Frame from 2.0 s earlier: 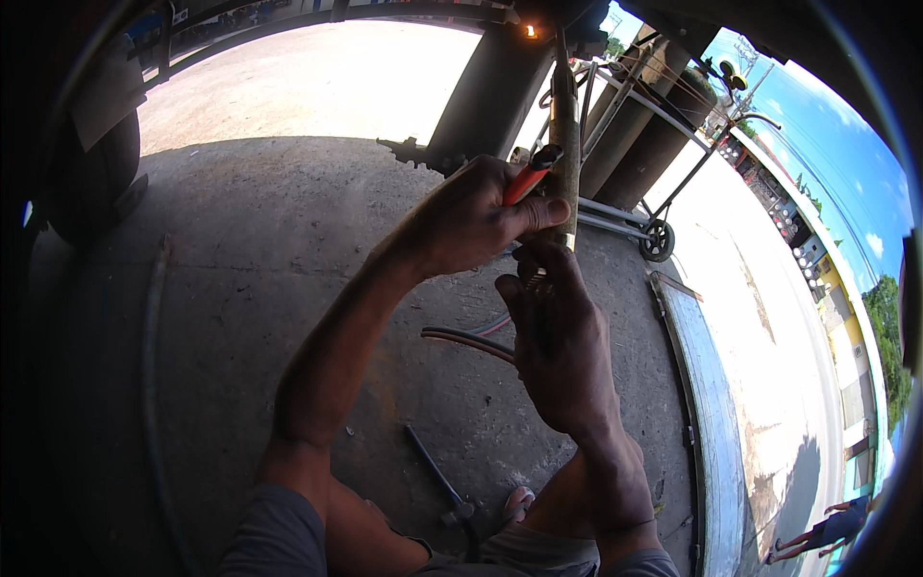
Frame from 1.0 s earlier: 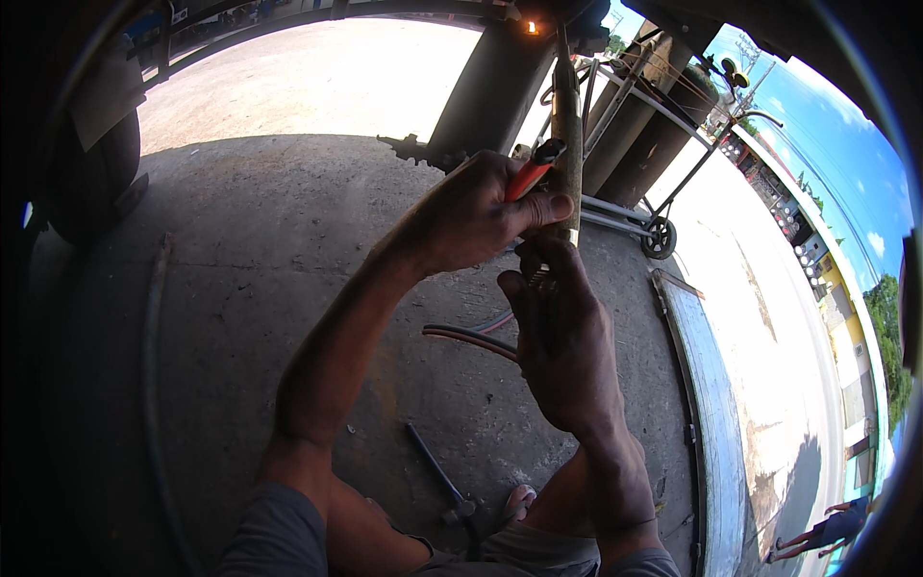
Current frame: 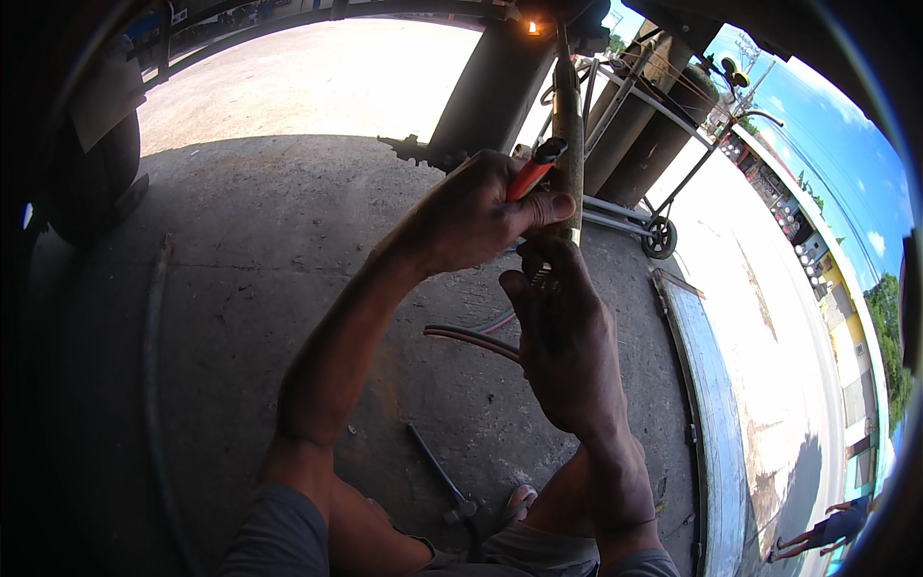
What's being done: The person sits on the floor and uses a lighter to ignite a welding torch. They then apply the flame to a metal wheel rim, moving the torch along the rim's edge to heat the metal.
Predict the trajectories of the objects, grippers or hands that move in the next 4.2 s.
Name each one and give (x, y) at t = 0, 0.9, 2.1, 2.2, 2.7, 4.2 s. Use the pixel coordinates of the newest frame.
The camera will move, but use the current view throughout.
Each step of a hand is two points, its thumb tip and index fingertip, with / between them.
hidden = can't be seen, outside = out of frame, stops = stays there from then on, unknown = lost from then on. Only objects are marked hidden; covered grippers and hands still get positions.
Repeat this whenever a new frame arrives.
left hand: (578, 205)/(556, 222) (577, 205)/(561, 217) (559, 221)/(543, 220) (558, 221)/(543, 221) (563, 210)/(540, 227) (572, 210)/(557, 222)

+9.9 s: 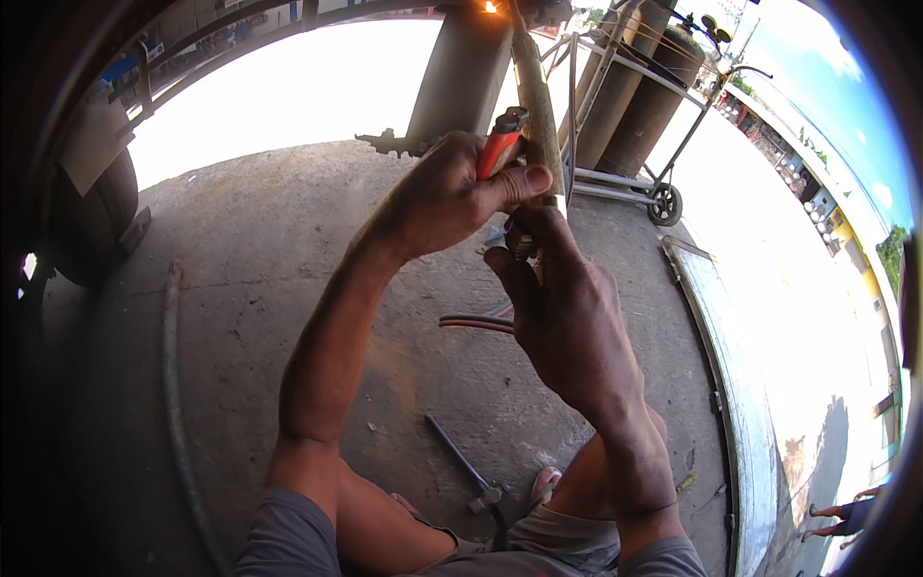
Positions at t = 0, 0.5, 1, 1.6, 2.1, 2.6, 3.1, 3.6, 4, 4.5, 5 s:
left hand: (550, 176)/(545, 189) (552, 177)/(548, 188) (549, 180)/(542, 192) (553, 178)/(542, 191) (549, 176)/(541, 191) (553, 176)/(544, 188) (556, 176)/(544, 188) (554, 177)/(539, 191) (545, 180)/(539, 193) (544, 183)/(536, 194) (538, 180)/(526, 197)

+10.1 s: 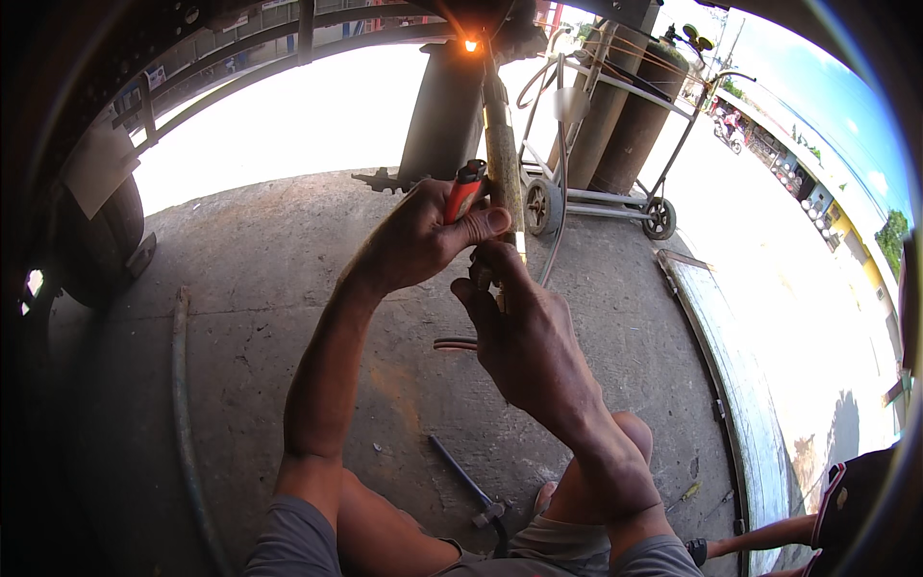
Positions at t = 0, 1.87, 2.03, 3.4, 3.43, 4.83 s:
brass gas torch: (503, 162) (572, 229) (572, 210) (405, 217) (403, 215) (474, 117)
orange lighter: (463, 192) (529, 198) (535, 189) (350, 249) (348, 245) (449, 218)
left hand: (508, 217)/(501, 228) (550, 205)/(546, 220) (549, 192)/(538, 193) (359, 204)/(435, 191) (357, 204)/(432, 189) (431, 180)/(494, 179)
right hand: (464, 293)/(481, 268) (588, 295)/(574, 254) (593, 277)/(580, 234) (427, 326)/(401, 289) (431, 327)/(399, 291) (517, 293)/(531, 226)

